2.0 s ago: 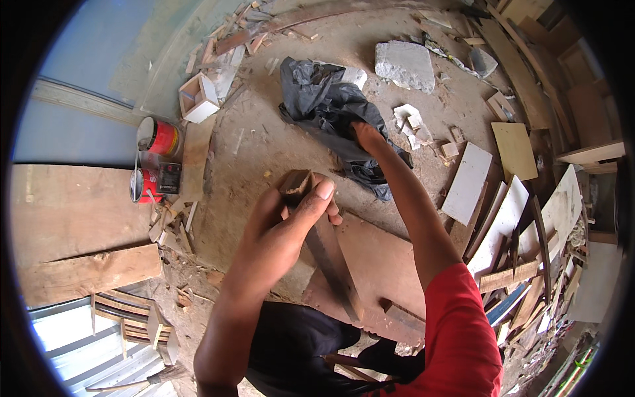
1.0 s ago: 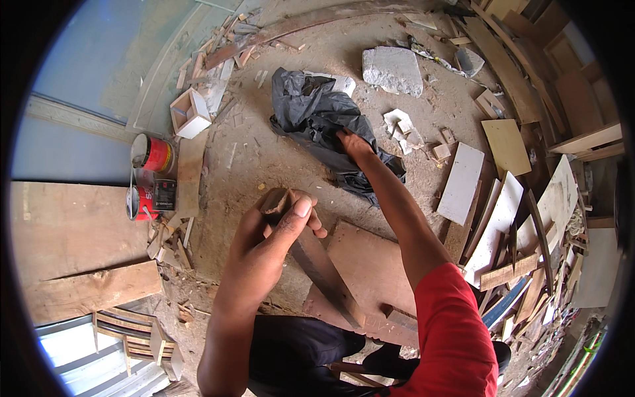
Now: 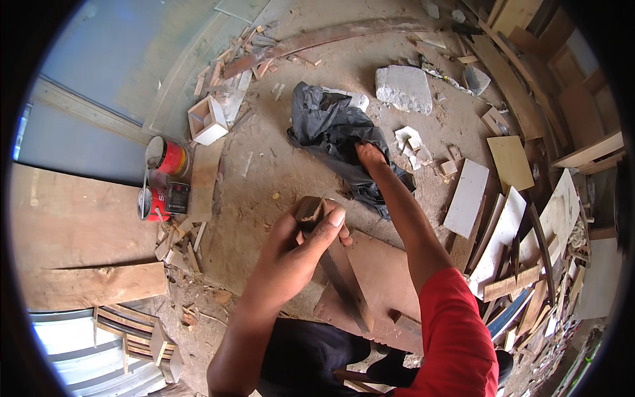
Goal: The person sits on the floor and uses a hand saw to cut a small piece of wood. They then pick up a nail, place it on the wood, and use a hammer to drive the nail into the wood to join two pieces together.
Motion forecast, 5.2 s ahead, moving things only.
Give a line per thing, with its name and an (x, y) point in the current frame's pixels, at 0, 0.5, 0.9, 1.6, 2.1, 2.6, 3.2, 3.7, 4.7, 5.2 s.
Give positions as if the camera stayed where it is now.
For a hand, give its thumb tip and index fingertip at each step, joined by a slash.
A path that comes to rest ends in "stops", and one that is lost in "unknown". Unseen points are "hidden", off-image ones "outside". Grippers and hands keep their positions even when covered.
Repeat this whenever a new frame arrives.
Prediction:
long dark wooden strip: (337, 268) (341, 263) (342, 276) (386, 363) outside outside outside outside outside (360, 370)
short dark wooden block: (409, 326) (409, 326) (409, 326) (409, 326) (409, 326) (409, 326) (409, 326) (410, 317) hidden (468, 373)
metal nail: hidden hidden hidden (485, 302) (525, 392) outside (536, 371) (522, 394) outside (467, 342)
left hand: (339, 212)/(342, 219) (346, 200)/(347, 214) (341, 200)/(345, 203) (467, 310)/(458, 302) outside/(522, 384) (532, 363)/(540, 344) (535, 383)/(516, 351) (477, 378)/(471, 338) outside (469, 365)/(483, 319)
right hand: (356, 147)/(359, 144) (356, 151)/(365, 144) (376, 145)/(371, 148) (523, 308)/(501, 292) (547, 395)/(555, 372) outside/(529, 390) (550, 373)/(549, 354) (419, 303)/(416, 293) outside (456, 347)/(476, 330)

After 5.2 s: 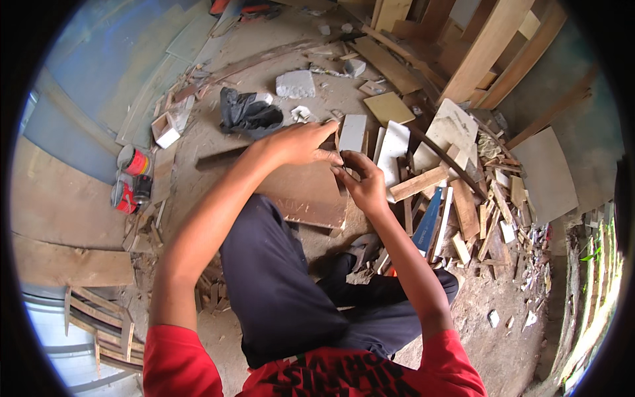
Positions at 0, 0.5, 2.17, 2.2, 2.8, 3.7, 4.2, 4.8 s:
long dark wooden strip: (248, 152) (243, 161) (243, 177) (242, 174) (294, 173) (287, 191) stops
short dark wooden block: (335, 159) (308, 174) (312, 181) (312, 177) (344, 190) (359, 216) (361, 227) (361, 227)
metal nail: (342, 166) (334, 162) (351, 158) (351, 159) hidden hidden hidden (328, 187)
left hand: (340, 163)/(330, 133) (317, 176)/(308, 151) (320, 177)/(313, 155) (320, 174)/(312, 152) (336, 184)/(328, 160) (364, 212)/(367, 203) (375, 197)/(373, 195) (325, 177)/(323, 175)
right hand: (335, 171)/(342, 154) (335, 165)/(338, 152) (348, 155)/(347, 149) (348, 160)/(346, 153) (338, 192)/(349, 184) (369, 219)/(377, 208) (396, 219)/(406, 212) (422, 262)/(423, 266)

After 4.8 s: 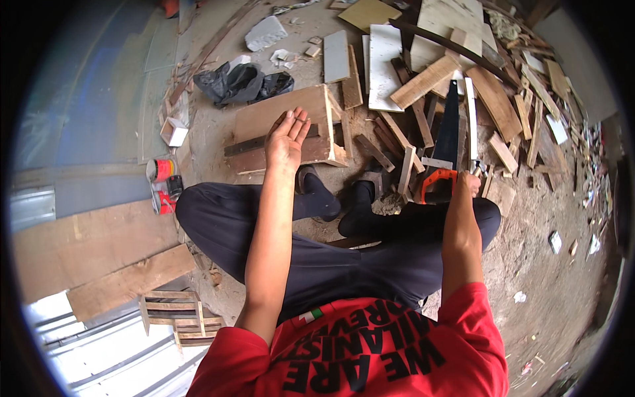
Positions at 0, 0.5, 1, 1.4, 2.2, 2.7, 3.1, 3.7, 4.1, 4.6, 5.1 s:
metal nail: (300, 121) (291, 168) (299, 164) (316, 159) (314, 152) (315, 150) (319, 150) (331, 145) (336, 145) (342, 145) (342, 146)
claw hammer with wooden handle: (474, 176) (460, 121) (342, 182) (323, 172) (292, 153) (298, 159) (339, 166) (349, 187) (353, 186) (334, 162) (332, 156)
left hand: (290, 113)/(291, 111) (292, 161)/(291, 162) (304, 158)/(305, 157) (319, 149)/(316, 149) (316, 147)/(313, 149) (316, 147)/(313, 149) (319, 149)/(320, 147) (331, 144)/(333, 140) (338, 150)/(338, 145) stops
right hand: (467, 175)/(470, 180) (460, 111)/(452, 117) (345, 176)/(348, 176) (331, 174)/(338, 159) (310, 165)/(311, 143) (316, 169)/(316, 149) (348, 167)/(352, 171) (350, 186)/(351, 187) (351, 185)/(354, 186) (344, 173)/(349, 160) (343, 172)/(350, 151)

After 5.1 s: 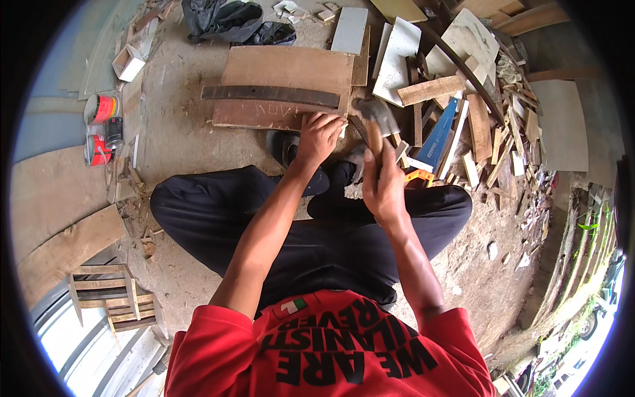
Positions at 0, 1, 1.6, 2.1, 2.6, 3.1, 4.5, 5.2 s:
metal nail: (344, 123) (344, 122) (344, 123) (343, 122) (339, 123) (310, 100) (318, 93) (328, 98)
left hand: (340, 127)/(343, 122) (341, 127)/(343, 122) (341, 126)/(342, 121) (341, 127)/(342, 121) (339, 125)/(340, 120) (309, 102)/(310, 95) (326, 93)/(316, 89) (329, 98)/(324, 94)
right hand: (367, 156)/(379, 136) (361, 155)/(367, 140) (361, 152)/(366, 146) (359, 153)/(367, 145) (372, 142)/(379, 143) (370, 143)/(378, 139) (369, 140)/(376, 139) (384, 134)/(381, 132)

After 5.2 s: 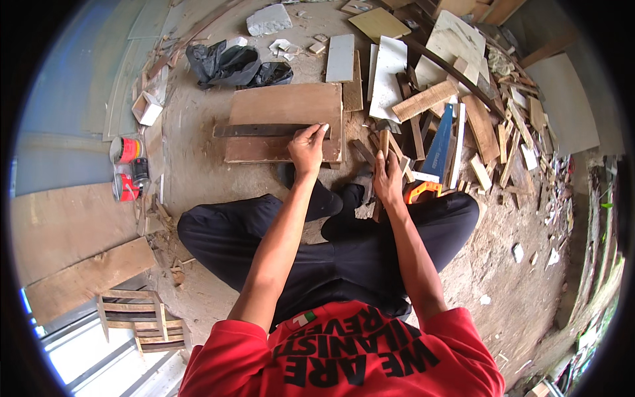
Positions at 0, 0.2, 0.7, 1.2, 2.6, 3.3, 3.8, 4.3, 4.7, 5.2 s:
long dark wooden strip: (271, 130) (271, 130) (271, 130) (271, 130) (270, 126) (270, 143) stops
metal nail: (323, 127) (325, 129) (331, 127) (332, 126) hidden (333, 132) (334, 134) (335, 134) (337, 132) (338, 130)
claw hammer with wooden handle: (383, 155) (364, 142) (344, 134) (345, 130) (370, 183) (361, 162) (344, 150) (341, 148) (343, 145) (355, 145)
left hand: (325, 127)/(320, 124) (326, 128)/(321, 125) (331, 130)/(328, 128) (330, 130)/(328, 127) (326, 140)/(322, 119) (333, 131)/(329, 129) stops
right hand: (380, 153)/(380, 151) (363, 152)/(368, 139) (347, 152)/(352, 136) (347, 150)/(352, 130) (366, 189)/(365, 181) (358, 172)/(359, 168) (347, 156)/(353, 170) (344, 162)/(349, 161) (345, 159)/(349, 161) (354, 161)/(354, 162)

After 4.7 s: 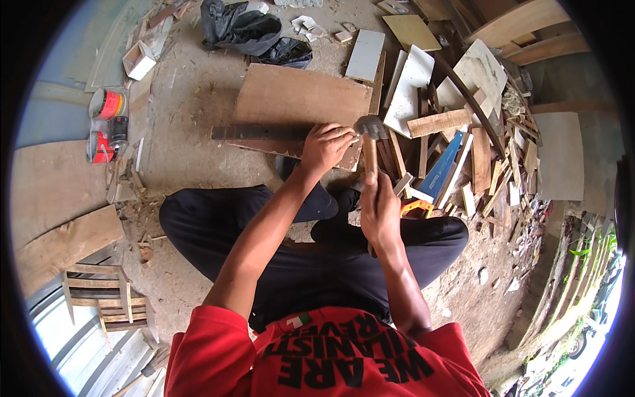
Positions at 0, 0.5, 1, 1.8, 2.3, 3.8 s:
claw hammer with wooden handle: (371, 160) (384, 163) (394, 167) (374, 160) (368, 162) (380, 154)
right hand: (371, 177)/(371, 177) (381, 181)/(376, 179) (385, 184)/(384, 177) (369, 179)/(373, 173) (363, 179)/(368, 167) (375, 177)/(378, 179)

